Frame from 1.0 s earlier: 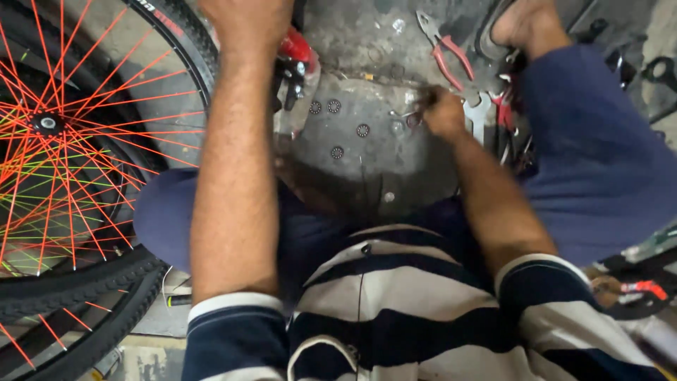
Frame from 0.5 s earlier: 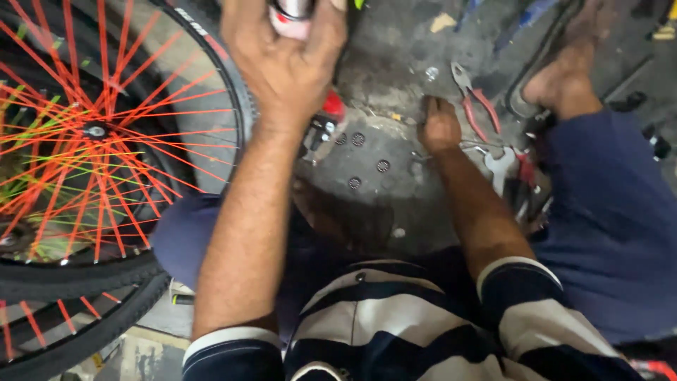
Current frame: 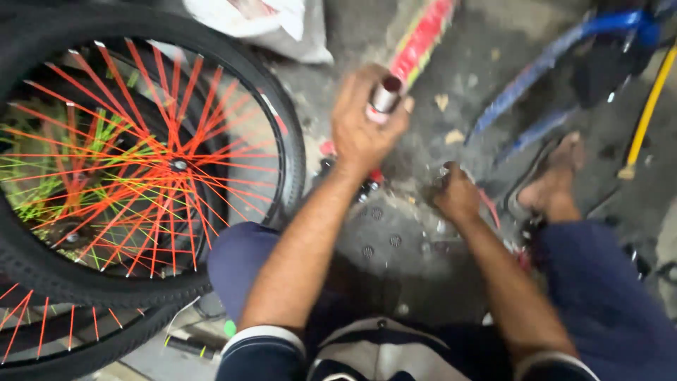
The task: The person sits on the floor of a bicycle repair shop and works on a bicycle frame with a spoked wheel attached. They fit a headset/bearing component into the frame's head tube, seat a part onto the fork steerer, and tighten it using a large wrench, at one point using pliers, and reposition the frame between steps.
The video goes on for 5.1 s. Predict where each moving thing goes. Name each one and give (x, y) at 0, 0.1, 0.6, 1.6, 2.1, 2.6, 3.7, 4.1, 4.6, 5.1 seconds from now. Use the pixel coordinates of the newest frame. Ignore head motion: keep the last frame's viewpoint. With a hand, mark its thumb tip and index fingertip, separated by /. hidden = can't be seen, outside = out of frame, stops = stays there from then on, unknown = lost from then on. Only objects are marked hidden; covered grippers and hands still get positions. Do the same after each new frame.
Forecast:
metal headset bearing ring: (443, 173) (447, 142) (411, 59) (395, 91) hidden hidden hidden hidden hidden hidden
dark threaded headset cup: (437, 251) (437, 251) (437, 251) (442, 256) (444, 258) (442, 238) (349, 108) (364, 102) (352, 109) (359, 104)
left hand: (407, 100)/(387, 78) (412, 97)/(387, 73) (416, 95)/(394, 63) (419, 100)/(381, 66) unknown
right hand: (434, 184)/(447, 160) (442, 153)/(459, 117) (405, 86)/(406, 15) (470, 143)/(483, 105) (439, 259)/(454, 253) (434, 251)/(449, 239) (416, 96)/(384, 63) (412, 91)/(394, 51) (407, 104)/(385, 73) (411, 100)/(387, 65)

